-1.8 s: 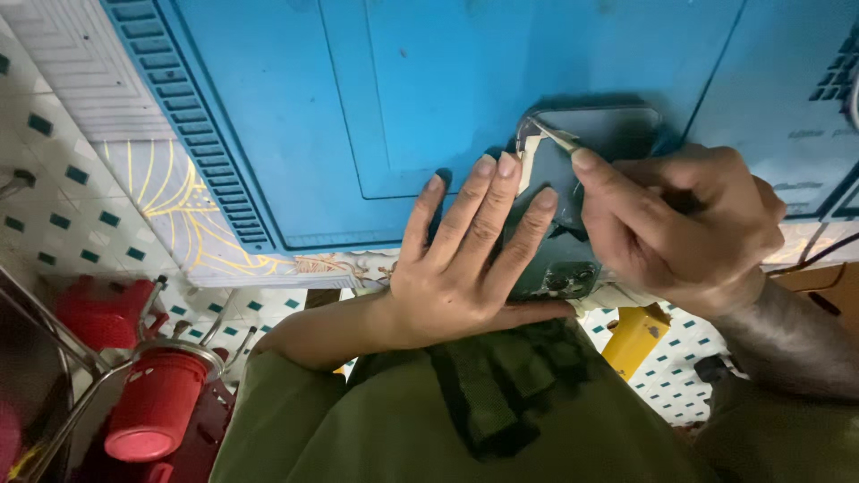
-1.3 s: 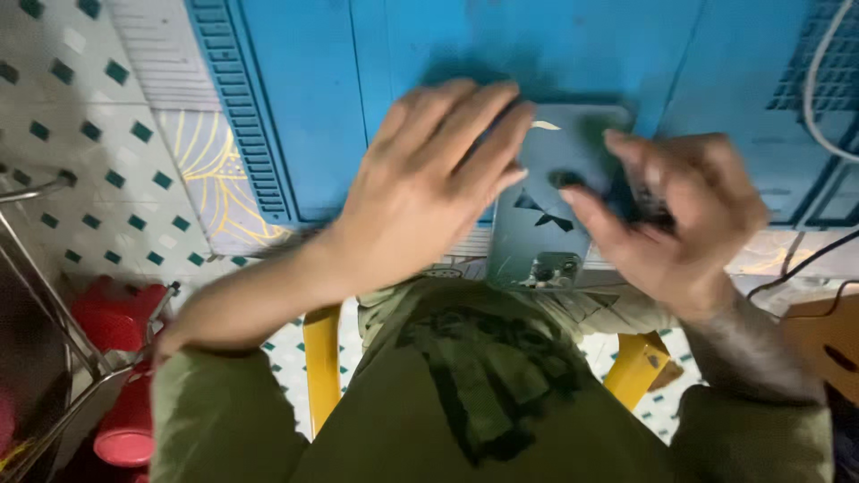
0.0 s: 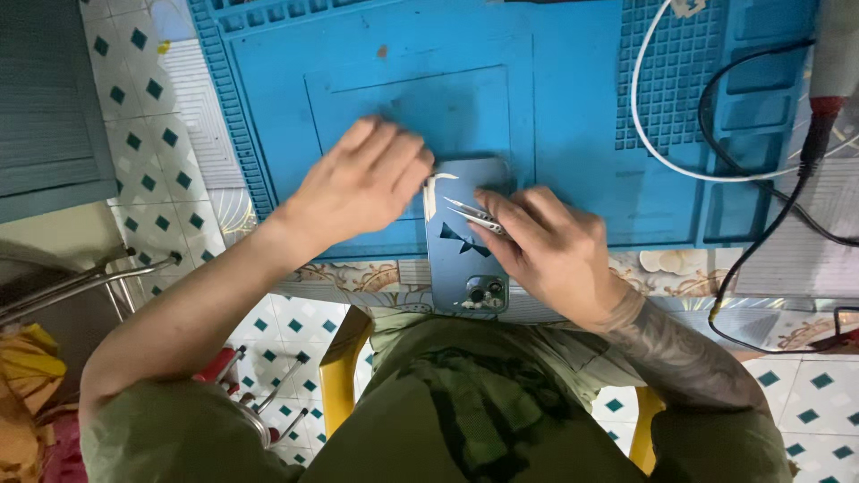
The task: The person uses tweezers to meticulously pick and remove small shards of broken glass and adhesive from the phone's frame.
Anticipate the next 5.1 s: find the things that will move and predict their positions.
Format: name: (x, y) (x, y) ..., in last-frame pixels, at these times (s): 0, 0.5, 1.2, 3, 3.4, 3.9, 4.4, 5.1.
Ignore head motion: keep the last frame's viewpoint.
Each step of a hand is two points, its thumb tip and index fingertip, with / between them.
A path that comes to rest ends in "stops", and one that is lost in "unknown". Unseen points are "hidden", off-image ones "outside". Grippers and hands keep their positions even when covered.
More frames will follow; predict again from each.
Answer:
blue-grey phone with cracked back: (467, 237) (469, 239) (471, 238) (468, 227) (468, 227) (464, 215) stops
silver metal tweezers: (479, 219) (484, 224) (485, 220) (481, 215) (515, 209) (486, 166) stops
right hand: (478, 220)/(479, 199) (477, 225)/(473, 208) (480, 218)/(479, 205) (475, 224)/(481, 198) (501, 219)/(503, 193) (490, 168)/(481, 156) (502, 185)/(492, 160) (493, 179)/(489, 163)

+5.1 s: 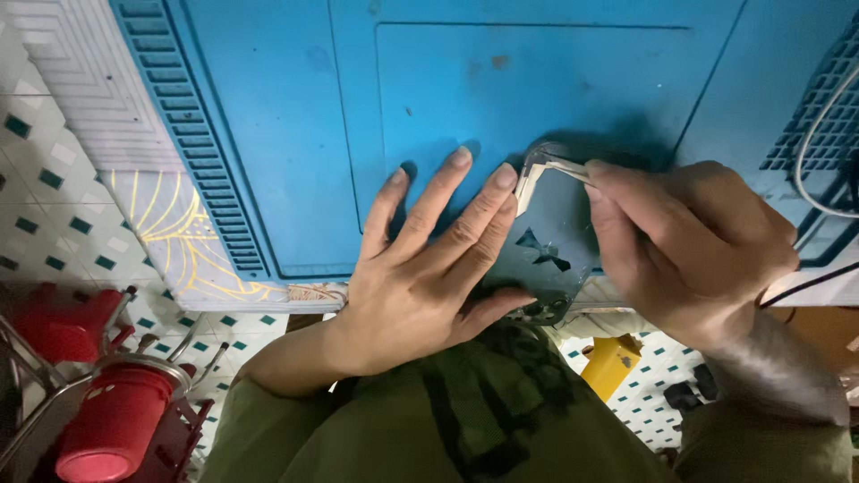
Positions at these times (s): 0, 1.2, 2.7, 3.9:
blue-grey phone with cracked back: (550, 235) (553, 247) (554, 250) (565, 272)
silver metal tweezers: (588, 176) (601, 181) (591, 187) (601, 262)
left hand: (542, 294)/(518, 199) (545, 314)/(518, 210) (546, 308)/(525, 207) (567, 175)/(527, 177)
right hand: (597, 202)/(608, 186) (601, 187)/(611, 173) (602, 196)/(595, 186) (611, 260)/(607, 251)

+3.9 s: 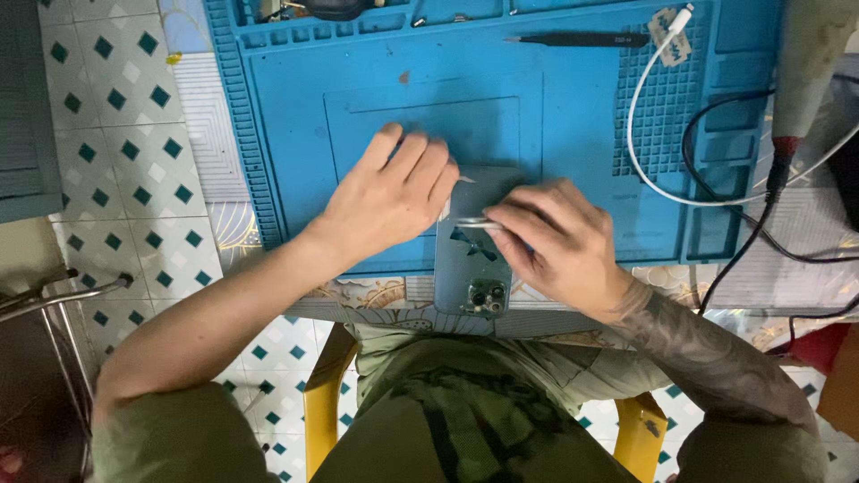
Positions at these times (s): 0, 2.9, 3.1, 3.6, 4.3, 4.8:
blue-grey phone with cracked back: (476, 241) (519, 224) (523, 238) (526, 245) (501, 215) (513, 204)
silver metal tweezers: (489, 224) (589, 310) (581, 283) (503, 284) (512, 295) (525, 294)
left hand: (446, 163)/(432, 173) (465, 247)/(469, 191) (489, 260)/(470, 209) (473, 279)/(455, 234) (476, 285)/(440, 233) (486, 269)/(451, 217)
right hand: (494, 221)/(491, 215) (551, 325)/(581, 279) (573, 284)/(588, 276) (506, 290)/(505, 273) (506, 294)/(515, 284) (524, 307)/(525, 286)

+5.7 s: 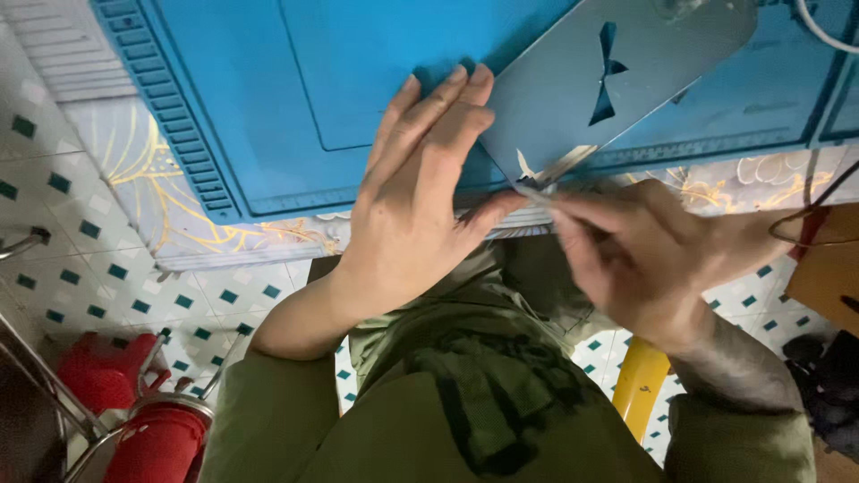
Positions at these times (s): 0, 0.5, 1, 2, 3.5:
blue-grey phone with cracked back: (612, 70) (614, 68) (612, 72) (590, 66) (601, 67)
silver metal tweezers: (553, 203) (570, 203) (562, 202) (574, 207) (569, 217)
left hand: (538, 191)/(487, 114) (541, 191)/(490, 113) (543, 202)/(487, 97) (527, 204)/(531, 200) (532, 199)/(537, 185)
right hand: (552, 208)/(567, 191) (586, 225)/(589, 206) (569, 201)/(579, 200) (604, 211)/(579, 219) (576, 215)/(565, 207)

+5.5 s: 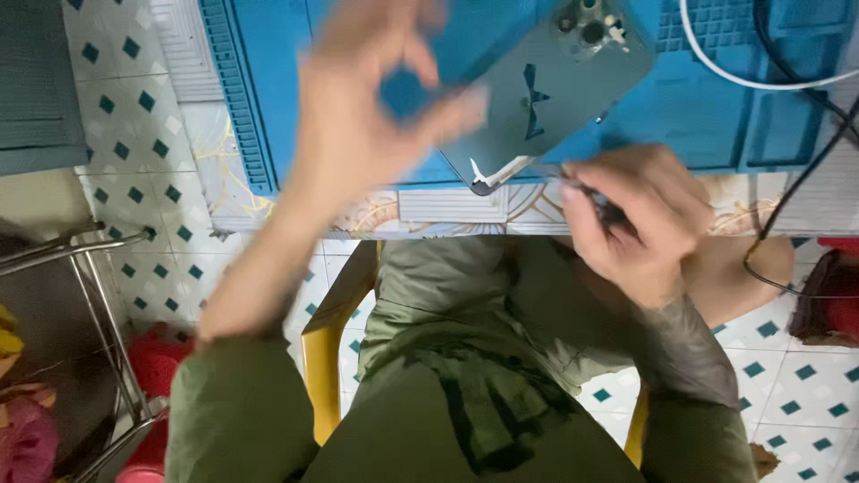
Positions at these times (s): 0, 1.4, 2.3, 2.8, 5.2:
blue-grey phone with cracked back: (544, 94) (520, 74) (509, 79) (504, 85) (505, 130)
silver metal tweezers: (585, 190) (536, 208) (535, 202) (521, 192) (597, 153)
right hand: (565, 183)/(570, 168) (539, 229)/(548, 214) (543, 208)/(551, 200) (527, 202)/(535, 194) (589, 156)/(605, 151)

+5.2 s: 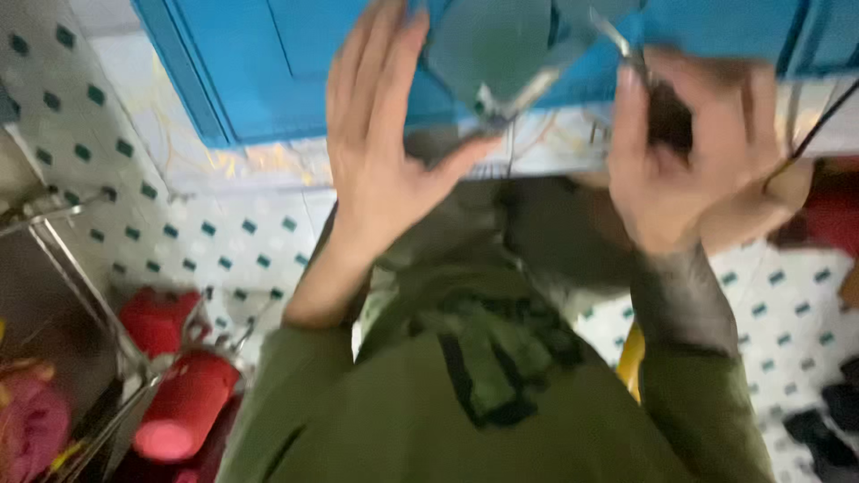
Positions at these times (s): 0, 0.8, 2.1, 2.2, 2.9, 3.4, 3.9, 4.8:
blue-grey phone with cracked back: (530, 40) (530, 40) outside outside outside outside outside outside
silver metal tweezers: (634, 59) (582, 127) (586, 86) (564, 72) (578, 32) (572, 32) (572, 33) (580, 34)
left hand: (500, 136)/(419, 26) (489, 219)/(415, 180) (490, 108)/(490, 94) (485, 106)/(483, 104) (492, 122)/(462, 98) (476, 97)/(458, 100) (467, 77)/(460, 94) (475, 90)/(466, 105)
right hand: (623, 64)/(643, 55) (574, 139)/(595, 116) (574, 79)/(593, 70) (559, 71)/(577, 59) (561, 34)/(583, 18) (560, 36)/(583, 17) (556, 31)/(577, 17) (563, 35)/(581, 15)

